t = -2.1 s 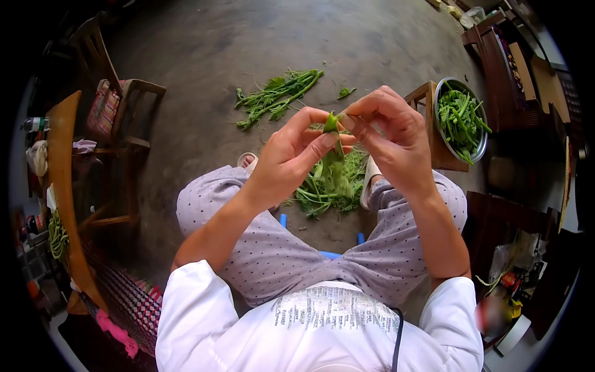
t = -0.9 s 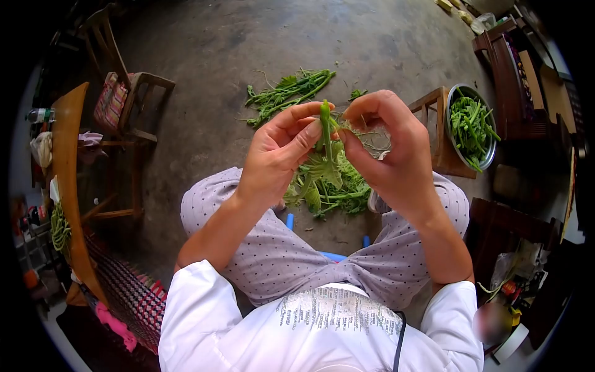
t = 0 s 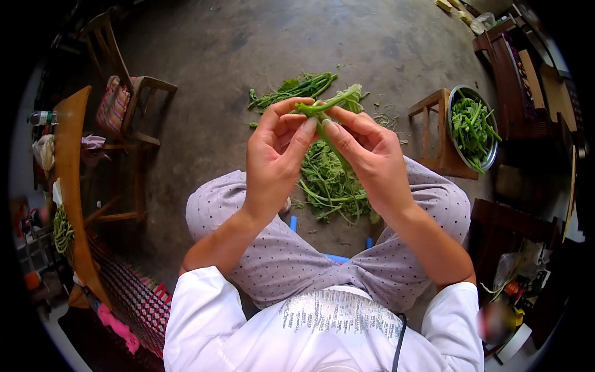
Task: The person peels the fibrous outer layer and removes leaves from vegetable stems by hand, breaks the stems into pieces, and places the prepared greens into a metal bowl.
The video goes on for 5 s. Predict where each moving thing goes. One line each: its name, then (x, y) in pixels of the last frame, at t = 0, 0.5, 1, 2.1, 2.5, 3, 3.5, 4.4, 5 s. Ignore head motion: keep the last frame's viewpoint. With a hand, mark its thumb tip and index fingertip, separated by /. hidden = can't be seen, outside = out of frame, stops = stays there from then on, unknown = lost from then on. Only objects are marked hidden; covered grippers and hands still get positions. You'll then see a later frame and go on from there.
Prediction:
leafy green vegetable stem: (325, 130) (336, 138) (337, 146) (339, 149) (319, 141) (319, 133) (322, 135) (329, 134) (330, 142)
left hand: (311, 121)/(309, 102) (321, 129)/(325, 107) (314, 122)/(322, 114) (316, 124)/(329, 113) (272, 101)/(286, 92) (275, 98)/(286, 93) (310, 128)/(324, 126) (329, 139)/(336, 133) (332, 146)/(338, 148)
right hand: (329, 131)/(327, 114) (338, 127)/(325, 118) (339, 128)/(329, 121) (343, 127)/(335, 124) (369, 149)/(371, 146) (337, 162)/(340, 149) (380, 132)/(370, 127) (347, 153)/(350, 146) (429, 88)/(411, 81)

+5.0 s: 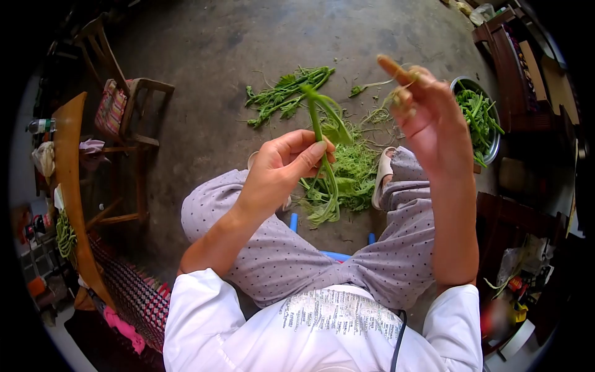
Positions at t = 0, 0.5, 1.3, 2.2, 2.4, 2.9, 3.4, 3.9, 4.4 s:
wad of peeled stem fibres: (402, 93) hidden hidden hidden hidden hidden (434, 103) hidden hidden
left hand: (321, 144)/(329, 146) (325, 153)/(331, 136) (323, 157)/(330, 124) (330, 160)/(334, 124) (329, 160)/(334, 124) (332, 162)/(336, 124) (328, 157)/(332, 129) (330, 156)/(332, 117) (329, 161)/(337, 121)
right hand: (423, 79)/(404, 72) (344, 156)/(346, 149) (334, 153)/(335, 148) (337, 153)/(337, 146) (336, 152)/(336, 147) (344, 141)/(345, 135) (470, 81)/(450, 76) (343, 151)/(340, 142) (340, 153)/(341, 146)

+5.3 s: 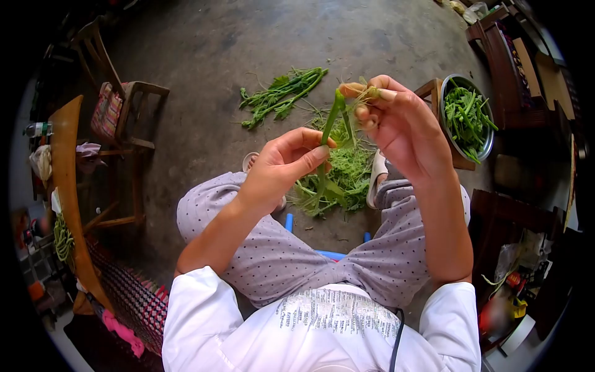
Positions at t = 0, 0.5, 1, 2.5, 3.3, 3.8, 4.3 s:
leafy green vegetable stem: (325, 139) (317, 136) (314, 140) (320, 148) (332, 176) (313, 155) (317, 145)
wad of peeled stem fibres: (366, 96) (388, 123) hidden (357, 116) (418, 96) (416, 118) hidden
left hand: (323, 153)/(330, 141) (316, 146)/(325, 136) (310, 142)/(314, 117) (322, 159)/(326, 140) (315, 196)/(333, 186) (312, 165)/(323, 146) (314, 162)/(318, 126)
right hand: (391, 87)/(374, 89) (403, 103)/(399, 103) (328, 144)/(329, 136) (365, 103)/(358, 107) (436, 79)/(423, 79) (431, 98)/(416, 97) (323, 148)/(324, 144)

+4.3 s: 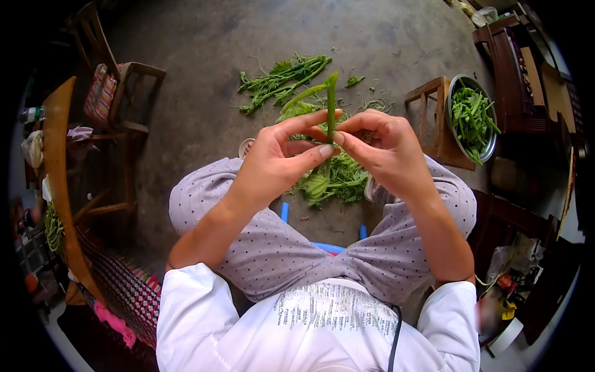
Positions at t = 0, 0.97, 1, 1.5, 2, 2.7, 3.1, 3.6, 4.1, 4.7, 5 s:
leafy green vegetable stem: (331, 135) (323, 130) (324, 130) (329, 137) (351, 159) (339, 149) (331, 141) (329, 135) (334, 140) (313, 133) (280, 106)
wad of peeled stem fibres: hidden hidden hidden (345, 126) (418, 64) (527, 89) hidden hidden hidden (387, 107) (392, 116)
left hand: (328, 153)/(333, 114) (323, 138)/(319, 106) (322, 138)/(319, 106) (329, 147)/(327, 115) (344, 179)/(351, 153) (331, 173)/(337, 144) (333, 157)/(337, 127) (329, 150)/(331, 120) (330, 152)/(334, 133) (310, 133)/(315, 125) (263, 94)/(281, 92)
right hand: (338, 138)/(338, 134) (332, 135)/(334, 126) (332, 135)/(334, 127) (345, 128)/(347, 124) (445, 62)/(424, 55) (544, 107)/(541, 92) (345, 149)/(344, 139) (338, 143)/(342, 137) (344, 151)/(348, 140) (412, 92)/(395, 95) (396, 106)/(391, 110)

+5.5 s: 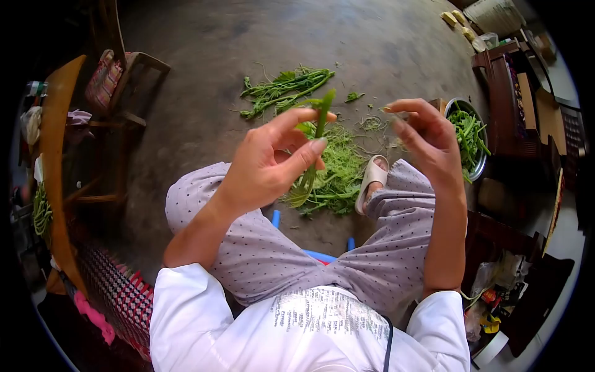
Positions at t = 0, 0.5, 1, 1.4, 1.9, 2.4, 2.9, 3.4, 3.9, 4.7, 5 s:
leafy green vegetable stem: (317, 139) (339, 139) (336, 148) (339, 148) (345, 144) (343, 130) (343, 136) (345, 145) (341, 147) (320, 138) (339, 147)
wad of peeled stem fibres: (390, 119) (370, 131) hidden hidden hidden hidden hidden hidden hidden hidden hidden
left hand: (320, 147)/(326, 117) (329, 144)/(333, 148) (320, 129)/(339, 139) (333, 140)/(352, 131) (342, 145)/(359, 133) (345, 142)/(349, 140) (338, 138)/(337, 127) (339, 133)/(346, 122) (328, 125)/(337, 120) (305, 116)/(318, 108) (329, 127)/(337, 120)
right hand: (394, 124)/(390, 112) (364, 143)/(364, 129) (361, 157)/(358, 140) (355, 147)/(355, 127) (360, 144)/(364, 135) (357, 142)/(354, 132) (354, 147)/(359, 139) (352, 144)/(358, 135) (352, 139)/(357, 132) (385, 136)/(383, 134) (347, 146)/(359, 134)

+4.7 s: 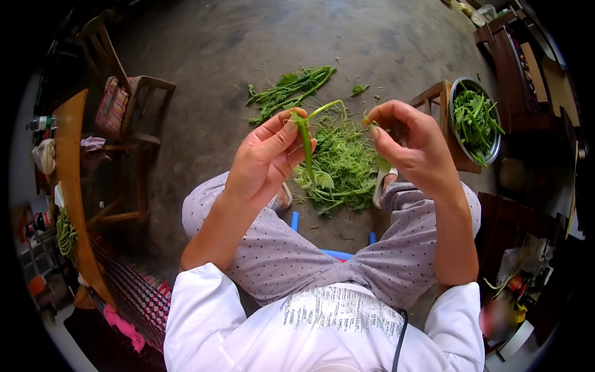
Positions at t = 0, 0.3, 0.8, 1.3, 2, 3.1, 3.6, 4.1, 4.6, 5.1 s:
leafy green vegetable stem: (306, 142) (324, 149) (327, 151) (294, 138) (305, 148) (273, 139) (280, 137) (335, 132) (329, 134) (282, 113)
left hand: (286, 124)/(300, 113) (309, 131)/(320, 123) (311, 132)/(318, 121) (275, 114)/(288, 105) (289, 124)/(308, 119) (252, 115)/(276, 104) (260, 111)/(279, 101) (326, 144)/(325, 122) (324, 130)/(318, 124) (229, 89)/(241, 85)
right hand: (373, 131)/(371, 129) (331, 147)/(343, 134) (332, 140)/(337, 132) (384, 189)/(383, 171) (351, 137)/(356, 122) (353, 135)/(347, 121) (362, 134)/(357, 131) (344, 140)/(336, 142) (338, 147)/(338, 141) (365, 145)/(369, 146)

